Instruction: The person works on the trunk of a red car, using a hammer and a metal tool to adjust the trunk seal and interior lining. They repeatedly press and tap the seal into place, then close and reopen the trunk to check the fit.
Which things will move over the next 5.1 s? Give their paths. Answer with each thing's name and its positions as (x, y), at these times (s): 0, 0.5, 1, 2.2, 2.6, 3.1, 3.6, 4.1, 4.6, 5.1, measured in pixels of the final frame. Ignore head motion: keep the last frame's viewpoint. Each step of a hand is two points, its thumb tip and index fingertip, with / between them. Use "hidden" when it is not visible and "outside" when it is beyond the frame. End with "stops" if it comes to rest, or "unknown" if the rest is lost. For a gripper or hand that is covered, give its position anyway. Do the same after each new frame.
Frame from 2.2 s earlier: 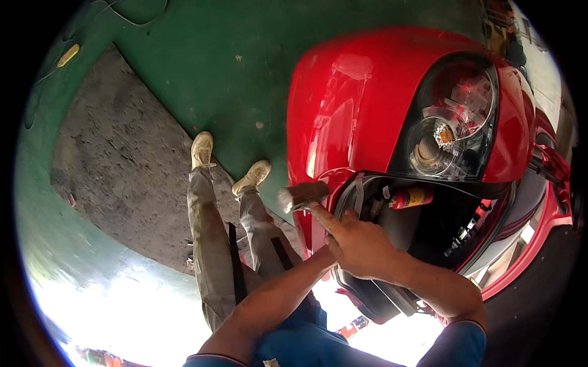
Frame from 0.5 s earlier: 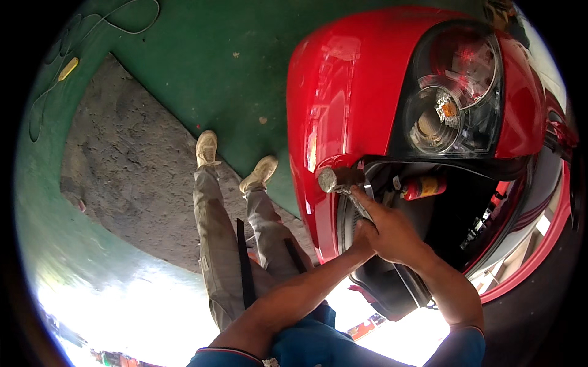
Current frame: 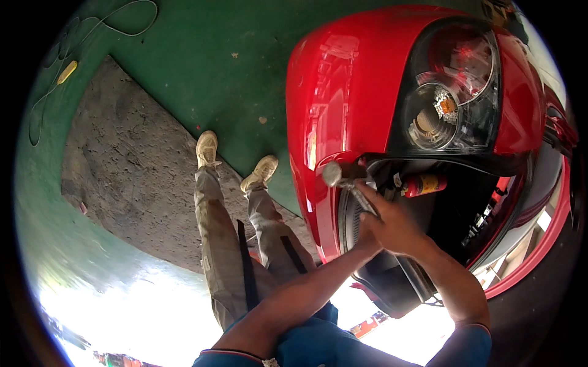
hammer: (363, 200) (364, 206) (355, 221) (380, 232) (379, 236) (392, 240) (367, 226) (356, 200) (353, 211) (358, 223)
metal pry tool: (371, 183) (371, 186) (364, 185) (328, 199) (340, 201) (359, 196) (370, 187) (370, 186) (371, 188) (370, 192)
left hand: (387, 226)/(381, 224) (387, 224)/(380, 221) (376, 217)/(368, 214) (339, 217)/(337, 213) (352, 218)/(348, 215) (363, 222)/(353, 218) (385, 234)/(388, 223) (388, 237)/(388, 218) (391, 234)/(388, 217) (391, 228)/(385, 212)
right hand: (352, 235)/(340, 198) (351, 238)/(340, 204) (363, 238)/(356, 203) (376, 246)/(376, 227) (374, 251)/(375, 229) (383, 259)/(384, 238) (367, 249)/(373, 207) (362, 224)/(357, 187) (356, 242)/(349, 205) (363, 245)/(357, 209)

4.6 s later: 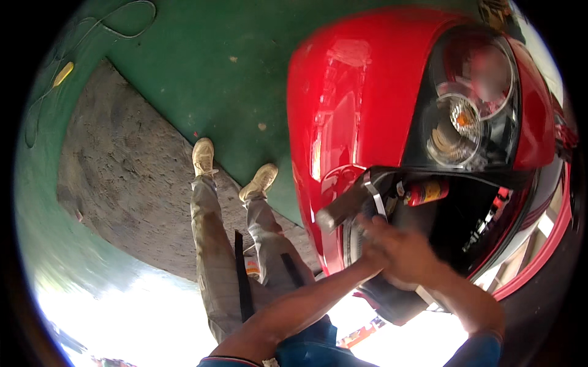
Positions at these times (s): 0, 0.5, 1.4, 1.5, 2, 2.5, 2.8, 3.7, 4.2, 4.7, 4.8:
hammer: (363, 228) (368, 239) (370, 228) (372, 226) (369, 222) (332, 239) (356, 248) (363, 226) (360, 220) (353, 256) (352, 268)
left hand: (398, 246)/(394, 229) (398, 240)/(392, 224) (396, 244)/(388, 231) (395, 244)/(387, 231) (391, 241)/(382, 229) (393, 235)/(382, 225) (386, 232)/(374, 225) (377, 236)/(365, 228) (384, 233)/(371, 226) (385, 232)/(369, 227) (380, 233)/(368, 229)
right hand: (366, 260)/(358, 221) (373, 262)/(367, 225) (377, 252)/(374, 212) (379, 252)/(375, 210) (376, 247)/(372, 207) (367, 266)/(350, 229) (368, 276)/(360, 240) (370, 254)/(369, 213) (363, 252)/(357, 210) (368, 281)/(359, 244) (369, 290)/(361, 256)

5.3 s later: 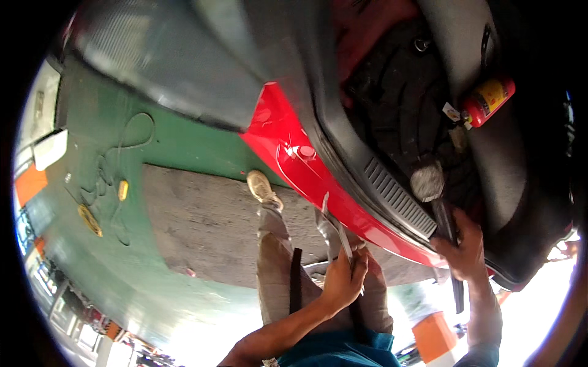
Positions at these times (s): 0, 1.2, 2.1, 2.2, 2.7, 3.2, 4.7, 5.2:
hammer: (441, 216) (420, 157) (420, 157) (420, 157) (420, 157) (420, 157) (339, 304) (284, 296)
metal pry tool: (344, 239) (396, 225) (324, 315) (308, 318) (340, 309) (435, 236) (325, 329) (284, 304)
left hand: (363, 258)/(359, 244) (389, 272)/(383, 255) (287, 217)/(279, 206) (253, 244)/(245, 235) (252, 265)/(246, 253) (391, 183)/(391, 166) (516, 233)/(525, 216) (468, 245)/(479, 229)
right hand: (434, 242)/(439, 218) (398, 237)/(400, 213) (325, 311)/(323, 309) (305, 320)/(303, 321) (334, 316)/(337, 312) (434, 251)/(434, 243) (323, 334)/(326, 335) (277, 312)/(274, 314)

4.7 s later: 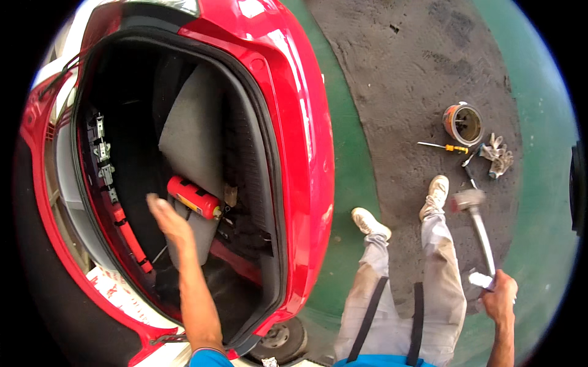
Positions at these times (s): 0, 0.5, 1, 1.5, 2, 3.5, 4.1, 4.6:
hammer: (478, 225) (490, 246) (474, 233) (478, 210) (468, 201) (459, 198) stops
metal pry tool: (484, 282) (491, 260) (476, 251) (478, 226) (458, 219) hidden hidden (406, 229)
left hand: (160, 206)/(151, 198) (244, 125)/(221, 130) (177, 142)/(184, 141) (221, 126)/(224, 131) (224, 123)/(227, 131) (282, 140)/(229, 119) (283, 145)/(231, 123) (276, 140)/(228, 122)
right hand: (487, 289)/(493, 284) (489, 278)/(491, 282) (477, 267)/(481, 267) (474, 241)/(475, 245) (458, 234)/(468, 229) (289, 111)/(313, 84) (286, 116)/(311, 86) (436, 189)/(439, 184)

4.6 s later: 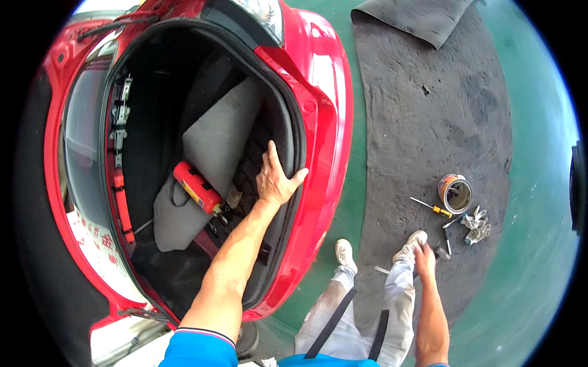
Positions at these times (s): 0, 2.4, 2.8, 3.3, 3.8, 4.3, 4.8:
red trunk lid: hidden hidden outside (158, 334) (169, 264) (174, 261) (179, 239)
right hand: (418, 246)/(422, 242) (447, 276)/(445, 260) (438, 287)/(439, 272) (441, 290)/(443, 279) (473, 282)/(473, 277) (469, 288)/(470, 283) (466, 298)/(467, 297)

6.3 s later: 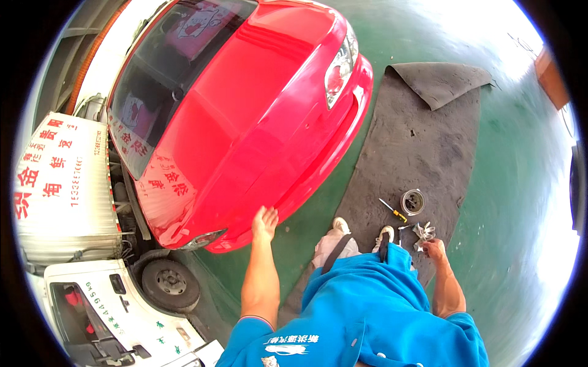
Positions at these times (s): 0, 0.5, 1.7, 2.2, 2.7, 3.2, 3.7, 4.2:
red trunk lid: (248, 128) (252, 122) (238, 113) (247, 109) (249, 114) (252, 119) (254, 118) (247, 118)
left hand: (263, 207)/(269, 207) (268, 186)/(267, 177) (241, 194)/(243, 181) (218, 150)/(198, 136) unknown
right hand: (425, 242)/(424, 244) (414, 238)/(413, 241) (413, 245)/(412, 249) (412, 233)/(411, 236) (412, 237)/(412, 239) (416, 237)/(415, 240) (417, 246)/(416, 248) (414, 258)/(413, 263)

